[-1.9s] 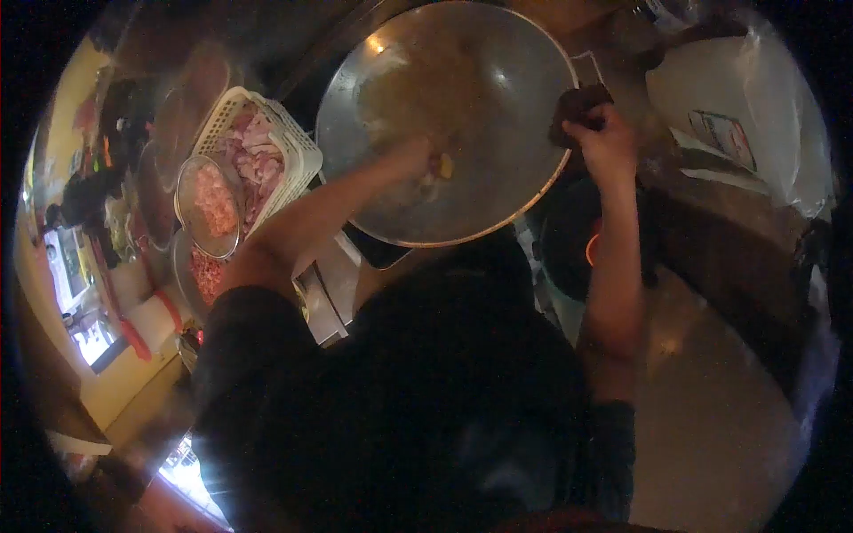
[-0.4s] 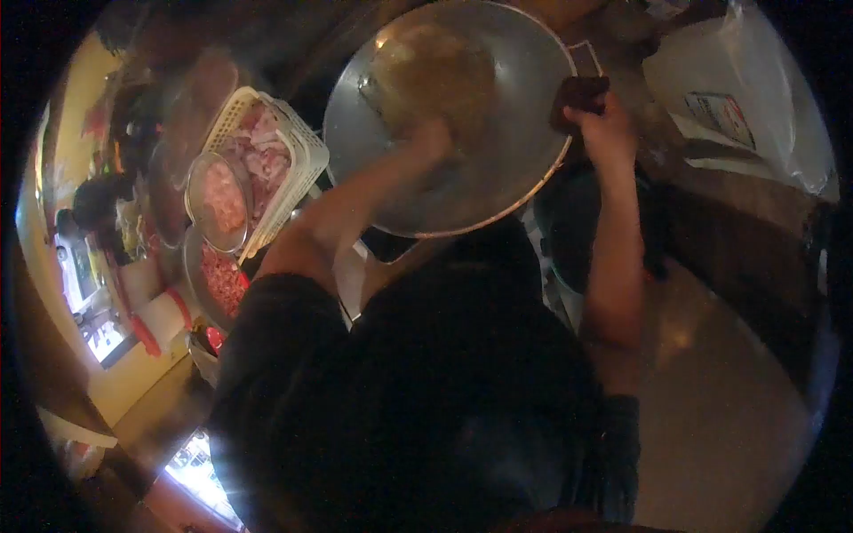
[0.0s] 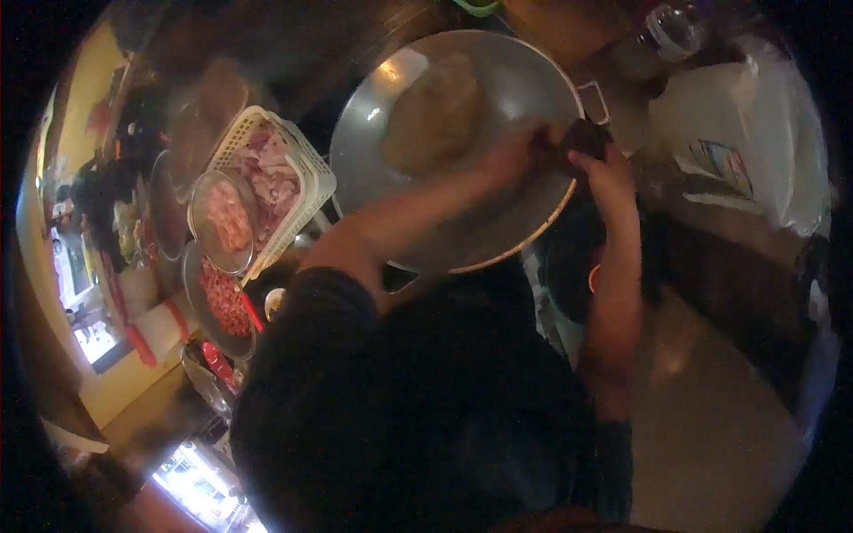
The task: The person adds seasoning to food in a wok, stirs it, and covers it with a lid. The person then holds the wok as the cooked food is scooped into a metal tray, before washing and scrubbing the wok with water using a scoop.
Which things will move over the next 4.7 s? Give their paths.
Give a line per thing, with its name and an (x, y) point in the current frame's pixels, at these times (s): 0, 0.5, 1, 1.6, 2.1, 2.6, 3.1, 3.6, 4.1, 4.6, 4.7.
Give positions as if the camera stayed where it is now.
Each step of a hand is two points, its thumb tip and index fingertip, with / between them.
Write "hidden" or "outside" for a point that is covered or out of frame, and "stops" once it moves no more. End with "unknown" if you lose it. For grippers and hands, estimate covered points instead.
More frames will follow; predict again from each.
large metal wok: (456, 149) (459, 154) (455, 194) (352, 239) (390, 189) (433, 178) (432, 165) (439, 162) stops
yellow scrubbing sponge: (549, 137) (343, 165) (435, 265) (452, 277) (499, 172) (456, 161) (443, 155) (469, 146) (468, 181) (463, 171) (427, 132)
dark brown pot-holder cloth: (584, 143) (584, 144) (605, 151) (467, 129) (546, 160) (572, 202) (548, 217) (551, 214) stops
left hand: (538, 139)/(540, 126) (380, 154)/(370, 150) (424, 264)/(429, 254) (448, 278)/(445, 265) (477, 177)/(479, 166) (470, 170)/(476, 168) (453, 165)/(459, 158) (474, 147)/(476, 147) (457, 155)/(465, 148) (447, 158)/(454, 150) (448, 157)/(454, 153)
right hand: (574, 153)/(587, 139) (574, 155)/(586, 141) (594, 161)/(606, 150) (445, 153)/(486, 91) (532, 178)/(556, 140) (555, 210)/(574, 195) (535, 223)/(561, 206) stops

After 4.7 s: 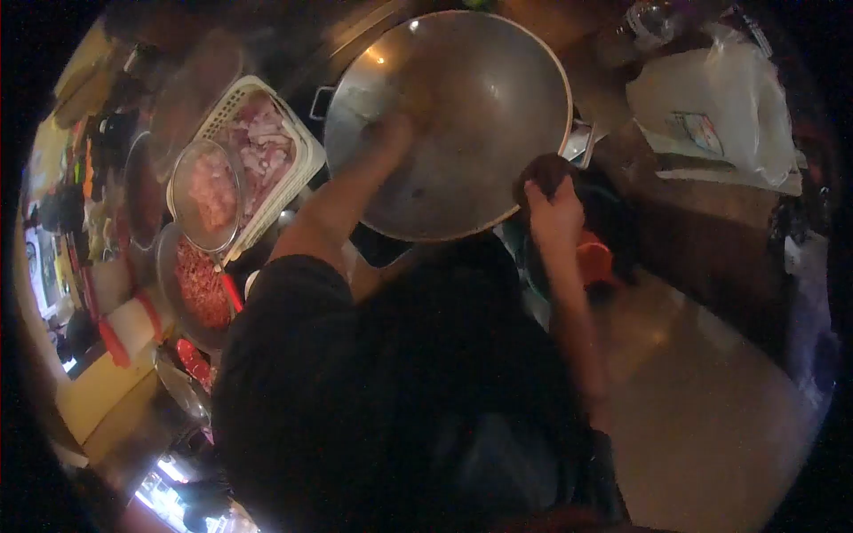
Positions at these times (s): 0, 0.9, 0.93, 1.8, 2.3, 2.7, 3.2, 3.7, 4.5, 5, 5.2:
yellow scrubbing sponge: (413, 113) (474, 54) (455, 48) (367, 54) (512, 198) (356, 186) hidden hidden hidden hidden hidden
dark brown pot-holder cloth: (544, 176) (545, 175) (545, 176) (547, 171) (544, 173) (545, 175) (661, 155) hidden hidden hidden hidden
left hand: (433, 138)/(438, 135) (469, 60)/(470, 57) (453, 51)/(455, 49) (400, 47)/(395, 44) (504, 203)/(500, 190) (351, 190)/(352, 176) outside (353, 269)/(345, 255) (448, 231)/(450, 211) (448, 221)/(449, 201) (432, 242)/(430, 221)
right hand: (531, 185)/(554, 177) (532, 182)/(551, 173) (532, 182)/(550, 172) (536, 177)/(549, 163) (536, 178)/(546, 163) (537, 180)/(552, 166) (644, 156)/(663, 153) (600, 238)/(607, 236) (575, 267)/(581, 266) stops

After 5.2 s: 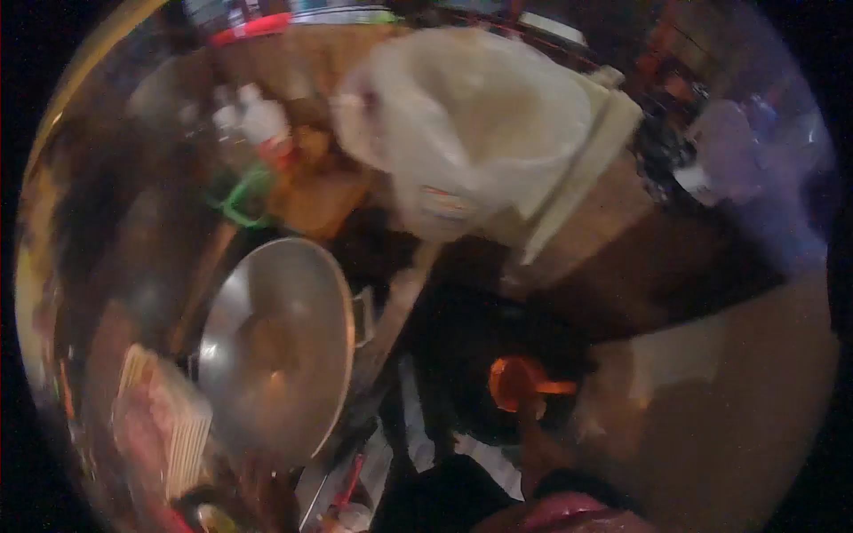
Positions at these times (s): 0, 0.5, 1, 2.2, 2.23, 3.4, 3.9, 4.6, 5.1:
orange plastic water scoop: (517, 382) (502, 404) (145, 453) (159, 367) (162, 361) (131, 273) (123, 314) (320, 348) (517, 383)
left hand: (283, 465)/(271, 449) (263, 378)/(279, 381) (283, 343)/(288, 347) (338, 339)/(339, 307) (340, 349)/(344, 317) (255, 330)/(239, 316) (352, 309)/(356, 292) (266, 331)/(252, 318) (347, 359)/(347, 330)
right hand: (511, 400)/(520, 390) (534, 429)/(543, 409) (286, 446)/(294, 407) (315, 336)/(323, 310) (321, 329)/(328, 305) (253, 270)/(260, 246) (267, 286)/(278, 246) (415, 416)/(425, 395) (535, 399)/(538, 394)

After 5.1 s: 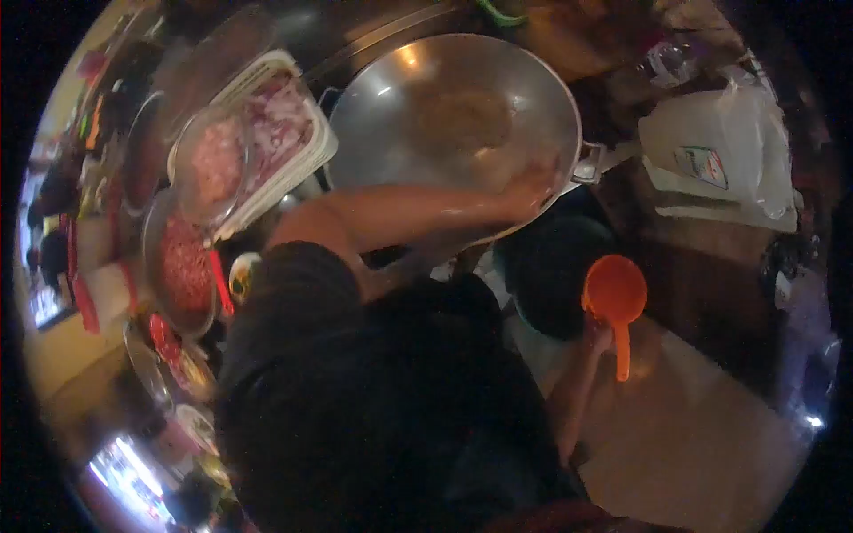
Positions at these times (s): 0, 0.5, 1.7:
orange plastic water scoop: (614, 289) (569, 280) hidden
left hand: (550, 186)/(553, 163) (413, 203)/(409, 190) (348, 358)/(339, 344)
right hand: (604, 309)/(605, 307) (593, 266)/(598, 263) (486, 236)/(475, 235)

